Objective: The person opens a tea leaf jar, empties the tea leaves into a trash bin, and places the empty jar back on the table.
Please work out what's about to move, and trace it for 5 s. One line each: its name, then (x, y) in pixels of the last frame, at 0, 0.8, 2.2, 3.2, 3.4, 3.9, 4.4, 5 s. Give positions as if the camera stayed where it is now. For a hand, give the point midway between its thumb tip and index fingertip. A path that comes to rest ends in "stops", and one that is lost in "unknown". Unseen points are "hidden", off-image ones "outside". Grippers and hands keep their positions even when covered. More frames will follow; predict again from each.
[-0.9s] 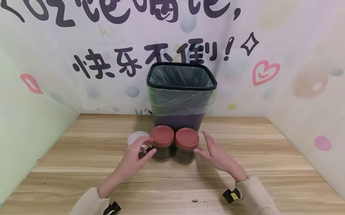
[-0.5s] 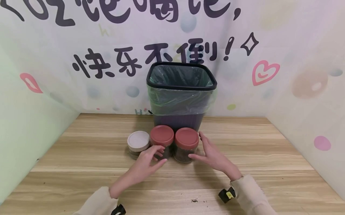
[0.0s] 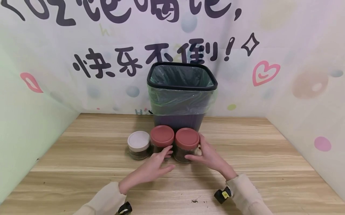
clear tea leaf jar: (185, 154) (185, 154) (186, 168) stops
red jar lid: (187, 138) (187, 138) (188, 152) stops
left hand: (173, 155) (177, 152) (180, 157) (185, 157) stops
right hand: (189, 143) (187, 142) (188, 154) (185, 153) stops

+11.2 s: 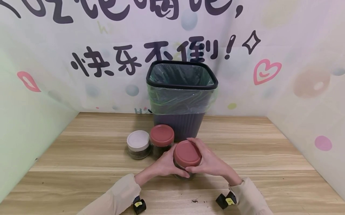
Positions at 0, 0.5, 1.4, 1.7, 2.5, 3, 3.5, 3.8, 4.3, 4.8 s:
red jar lid: (188, 153) (187, 152) (188, 152) (188, 152) (196, 145) (210, 142) (213, 147) (210, 147) (207, 145) (206, 144)
right hand: (186, 153) (186, 152) (186, 153) (186, 152) (195, 144) (209, 142) (213, 147) (211, 147) (208, 146) (206, 143)

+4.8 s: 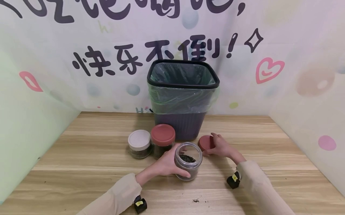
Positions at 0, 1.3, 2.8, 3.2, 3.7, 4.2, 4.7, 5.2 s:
clear tea leaf jar: (188, 162) (188, 161) (190, 153) (187, 152) (183, 146) (176, 136) (148, 118) (127, 85)
left hand: (188, 159) (185, 161) (186, 156) (187, 157) (184, 152) (175, 141) (149, 121) (130, 90)
right hand: (207, 143) (188, 161) (192, 154) (191, 153) (188, 149) (183, 138) (211, 109) (221, 81)

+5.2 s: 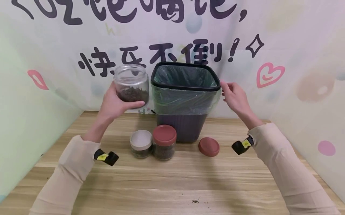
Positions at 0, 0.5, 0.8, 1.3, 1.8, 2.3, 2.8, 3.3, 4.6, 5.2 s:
clear tea leaf jar: (132, 85) (134, 67) (139, 57) (148, 50) (154, 51) (156, 54) (155, 56) (158, 57) (163, 55) (164, 56)
left hand: (135, 90) (132, 72) (135, 63) (143, 55) (148, 56) (149, 57) (148, 58) (152, 56) (156, 50) (157, 52)
right hand: (222, 83) (216, 80) stops

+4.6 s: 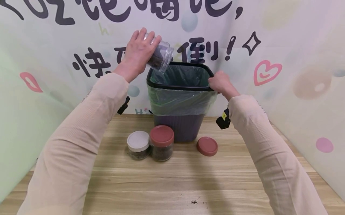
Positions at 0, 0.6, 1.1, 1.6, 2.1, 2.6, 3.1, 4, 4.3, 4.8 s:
clear tea leaf jar: (158, 54) (160, 56) (162, 55) (162, 56) (162, 57) (163, 57) (164, 57) stops
left hand: (151, 50) (152, 52) (155, 49) (156, 49) (157, 51) (158, 50) (158, 51) (162, 48) stops

